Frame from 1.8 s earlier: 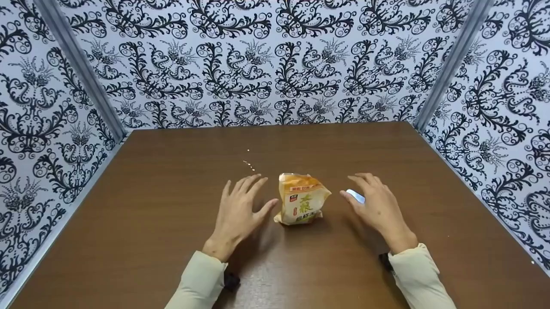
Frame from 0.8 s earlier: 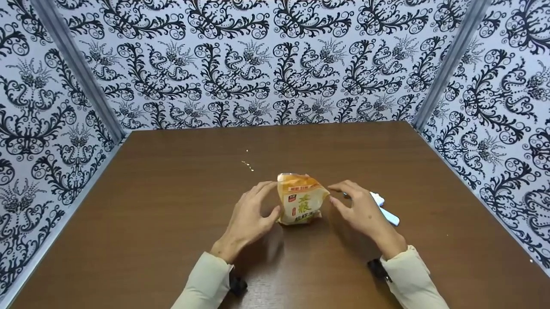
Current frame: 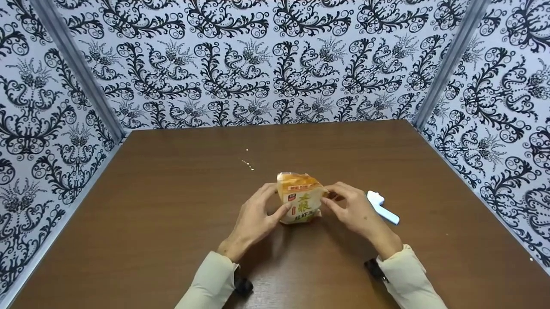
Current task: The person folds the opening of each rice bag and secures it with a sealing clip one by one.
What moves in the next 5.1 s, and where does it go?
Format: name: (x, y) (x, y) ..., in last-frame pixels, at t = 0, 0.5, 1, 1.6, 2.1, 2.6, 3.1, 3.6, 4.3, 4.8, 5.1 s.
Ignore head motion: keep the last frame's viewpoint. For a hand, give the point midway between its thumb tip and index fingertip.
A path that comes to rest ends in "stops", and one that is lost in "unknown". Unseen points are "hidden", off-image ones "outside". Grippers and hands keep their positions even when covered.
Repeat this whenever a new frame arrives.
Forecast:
left hand: (291, 198) (293, 200) (291, 200) (291, 199) (294, 198) (295, 195) (295, 194) (298, 193) (299, 188) stops

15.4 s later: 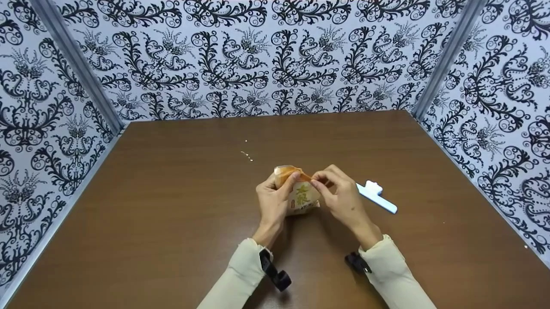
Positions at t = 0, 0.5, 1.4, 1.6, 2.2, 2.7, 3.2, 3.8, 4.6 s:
right hand: (312, 184) (314, 185) (316, 186) (316, 186) (317, 187) (319, 187) (321, 188) stops

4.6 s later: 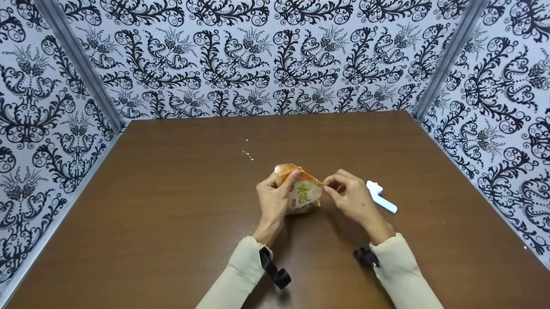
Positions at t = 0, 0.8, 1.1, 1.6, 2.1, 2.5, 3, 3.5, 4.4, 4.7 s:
right hand: (325, 190) (326, 190) (326, 190) (326, 190) (331, 187) (345, 185) (356, 184) (358, 187) (369, 182) (374, 182)

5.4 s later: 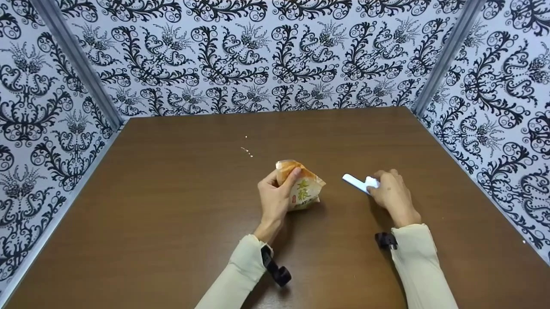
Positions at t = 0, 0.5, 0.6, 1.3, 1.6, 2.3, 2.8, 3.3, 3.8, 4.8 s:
light blue sealing clip: (367, 187) (367, 188) (366, 189) (363, 192) (362, 192) (362, 175) (356, 175) (352, 173) (352, 175) (346, 188)
right hand: (372, 184) (373, 186) (373, 187) (366, 182) (366, 186) (370, 175) (362, 174) (358, 176) (357, 177) (350, 190)

